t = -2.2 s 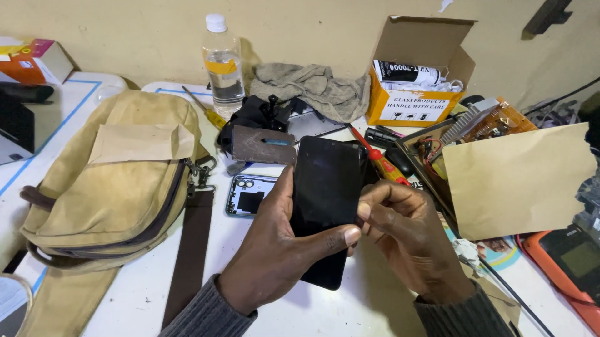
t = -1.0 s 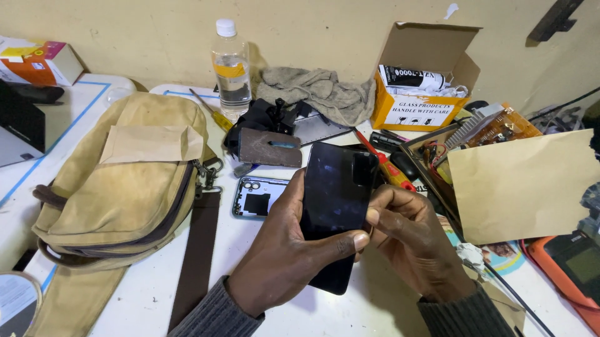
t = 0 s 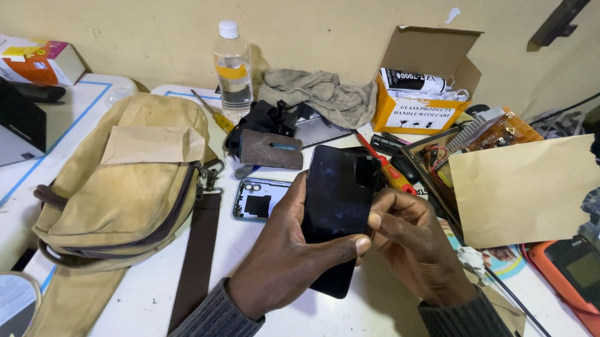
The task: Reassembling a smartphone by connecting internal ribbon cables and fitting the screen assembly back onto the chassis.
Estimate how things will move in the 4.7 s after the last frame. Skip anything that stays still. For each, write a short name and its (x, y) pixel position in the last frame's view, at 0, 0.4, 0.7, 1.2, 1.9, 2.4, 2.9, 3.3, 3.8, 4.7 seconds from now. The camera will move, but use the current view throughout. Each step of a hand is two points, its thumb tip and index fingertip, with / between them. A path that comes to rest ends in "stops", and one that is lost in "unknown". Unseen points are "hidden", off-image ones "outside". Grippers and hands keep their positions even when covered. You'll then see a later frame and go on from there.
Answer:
black Samsung smartphone with open back: (338, 220) (338, 220) (338, 219) (311, 194) (303, 196) (307, 202) (307, 192) (295, 187) (296, 195) (296, 199)
left hand: (368, 236)/(353, 181) (368, 237)/(352, 182) (366, 238)/(352, 182) (307, 174)/(303, 147) (266, 159)/(330, 170) (284, 156)/(333, 180) (296, 160)/(335, 156) (318, 186)/(323, 182) (317, 203)/(318, 166) (313, 200)/(315, 167)
right hand: (371, 217)/(376, 224) (370, 216)/(375, 222) (371, 215)/(377, 222) (362, 192)/(344, 193) (337, 208)/(339, 206) (352, 207)/(350, 212) (362, 217)/(358, 199) (324, 260)/(360, 220) (325, 272)/(351, 244) (315, 277)/(342, 241)

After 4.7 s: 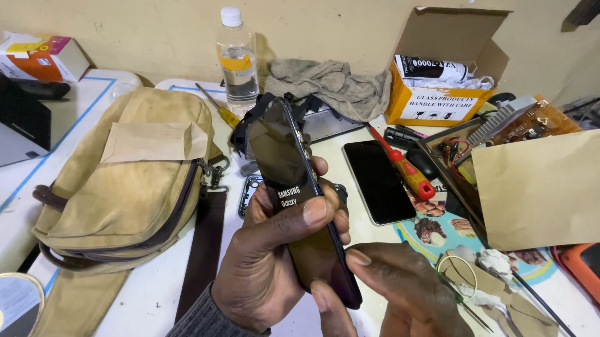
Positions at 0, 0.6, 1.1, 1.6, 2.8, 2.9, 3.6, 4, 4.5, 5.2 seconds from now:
black Samsung smartphone with open back: (303, 203) (297, 194) (356, 213) (346, 228) (294, 168) (292, 167) (271, 157) (284, 166) (277, 161) (272, 161)
small black speaker cover piece: (340, 194) (340, 194) (340, 194) (340, 194) (340, 194) (340, 194) (340, 194) (342, 192) (345, 189) (357, 180)
left hand: (323, 206)/(325, 167) (321, 196)/(319, 157) (321, 178)/(317, 172) (347, 200)/(354, 211) (313, 202)/(298, 138) (316, 207)/(297, 137) (285, 160)/(280, 125) (281, 159)/(286, 125) (282, 163)/(283, 124) (279, 160)/(277, 148)
right hand: (325, 290)/(356, 252) (335, 265)/(355, 240) (419, 189)/(410, 170) (401, 200)/(392, 174) (354, 228)/(351, 213) (352, 230)/(349, 215) (355, 216)/(346, 205) (352, 218)/(326, 190) (350, 197)/(353, 193) (364, 186)/(354, 170)

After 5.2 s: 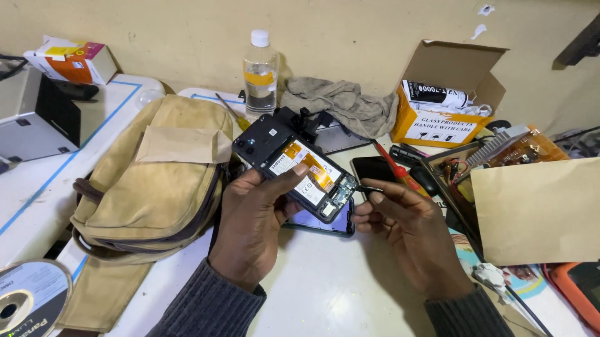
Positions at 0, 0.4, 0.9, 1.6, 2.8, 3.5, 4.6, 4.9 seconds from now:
black Samsung smartphone with open back: (295, 168) (312, 174) (363, 213) (355, 245) (354, 249) (355, 255) (361, 257) (362, 260)
small black speaker cover piece: (368, 190) (382, 181) (420, 168) (413, 170) (363, 196) (364, 202) (365, 207) (368, 210)
left hand: (303, 168)/(299, 158) (308, 170)/(310, 156) (351, 213)/(368, 193) (359, 203)/(373, 189) (347, 187)/(363, 193) (348, 191)/(370, 195) (355, 200)/(380, 198) (358, 202)/(379, 212)
right hand: (374, 197)/(364, 182) (382, 192)/(384, 174) (422, 187)/(423, 168) (418, 188)/(428, 164) (383, 204)/(389, 185) (383, 216)/(392, 199) (378, 206)/(380, 198) (377, 210)/(382, 203)

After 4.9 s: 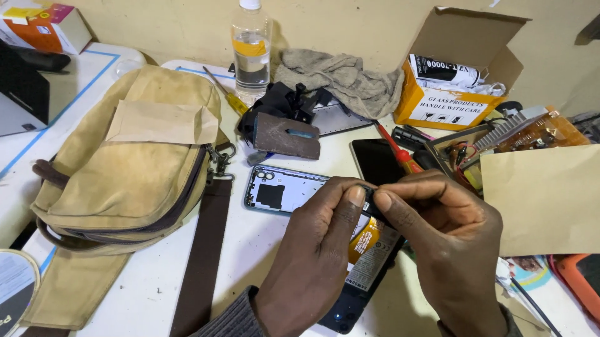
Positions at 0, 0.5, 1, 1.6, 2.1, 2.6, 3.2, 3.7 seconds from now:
black Samsung smartphone with open back: (361, 255) (353, 247) (349, 243) (346, 248) (349, 236) (351, 249) (363, 251) (361, 257)
small black speaker cover piece: (369, 198) (374, 194) (370, 190) (356, 196) (356, 197) (356, 193) (371, 190) (372, 194)
left hand: (359, 190)/(382, 202) (356, 182)/(371, 191) (364, 185)/(366, 188) (373, 198)/(360, 197) (374, 200)/(370, 188) (367, 186)/(364, 186) (351, 186)/(374, 171) (353, 188)/(376, 183)
right hand: (380, 199)/(386, 190) (404, 184)/(381, 178) (399, 198)/(394, 189) (388, 205)/(392, 196) (401, 204)/(396, 192) (390, 202)/(388, 182) (397, 198)/(398, 177) (400, 199)/(401, 179)

